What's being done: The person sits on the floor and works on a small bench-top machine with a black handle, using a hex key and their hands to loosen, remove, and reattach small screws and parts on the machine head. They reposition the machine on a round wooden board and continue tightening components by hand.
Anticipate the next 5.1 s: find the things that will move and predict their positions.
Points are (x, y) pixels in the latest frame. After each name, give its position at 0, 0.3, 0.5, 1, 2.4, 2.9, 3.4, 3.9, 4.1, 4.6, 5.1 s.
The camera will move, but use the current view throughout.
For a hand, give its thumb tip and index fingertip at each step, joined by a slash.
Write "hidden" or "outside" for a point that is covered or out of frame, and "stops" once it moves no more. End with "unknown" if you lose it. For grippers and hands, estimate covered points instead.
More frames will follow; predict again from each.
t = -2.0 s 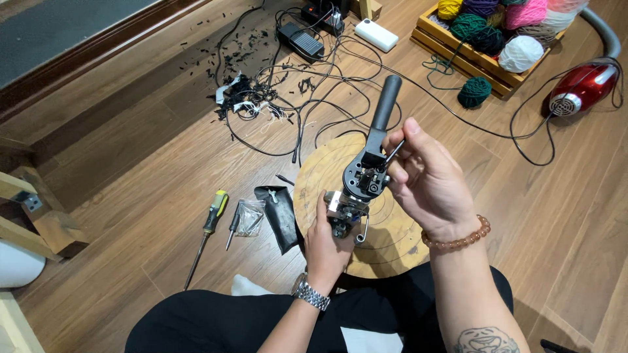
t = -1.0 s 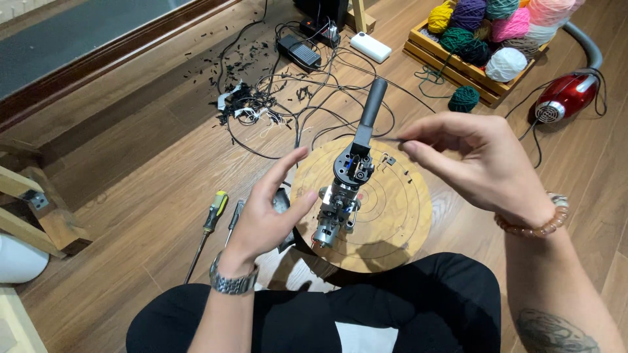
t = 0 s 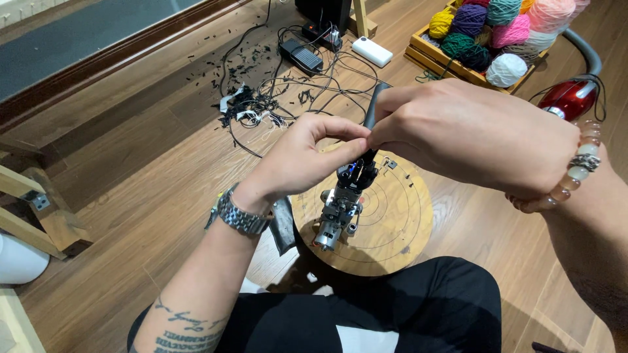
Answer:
left hand: (369, 147)/(378, 138) (373, 154)/(381, 146) (375, 158)/(384, 150) (372, 156)/(385, 154) (375, 158)/(393, 152) (380, 155)/(374, 153) (377, 161)/(376, 157) (377, 157)/(392, 156) (374, 154)/(382, 152) stops
right hand: (384, 148)/(388, 156) (382, 146)/(372, 141) (379, 156)/(363, 142) (383, 156)/(369, 152) (382, 160)/(369, 153) (377, 154)/(372, 143) (377, 155)/(361, 143) (380, 150)/(371, 149) (378, 155)/(364, 143) (374, 147)/(376, 143) (379, 148)/(374, 139)

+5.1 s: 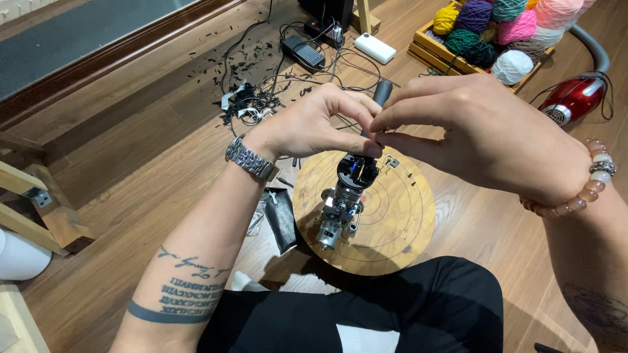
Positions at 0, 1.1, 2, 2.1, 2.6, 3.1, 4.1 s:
black hex key: hidden (372, 143) (381, 143) (382, 141) (373, 139) (383, 142) (347, 122)
left hand: (378, 153)/(379, 150) (378, 155)/(379, 151) (375, 154)/(388, 154) (375, 154)/(387, 154) (380, 156)/(380, 148) (378, 162)/(377, 152) (351, 132)/(351, 124)
right hand: (380, 146)/(375, 137) (377, 146)/(375, 134) (390, 149)/(372, 142) (387, 148)/(369, 145) (379, 149)/(373, 151) (397, 146)/(382, 123) (391, 148)/(404, 156)

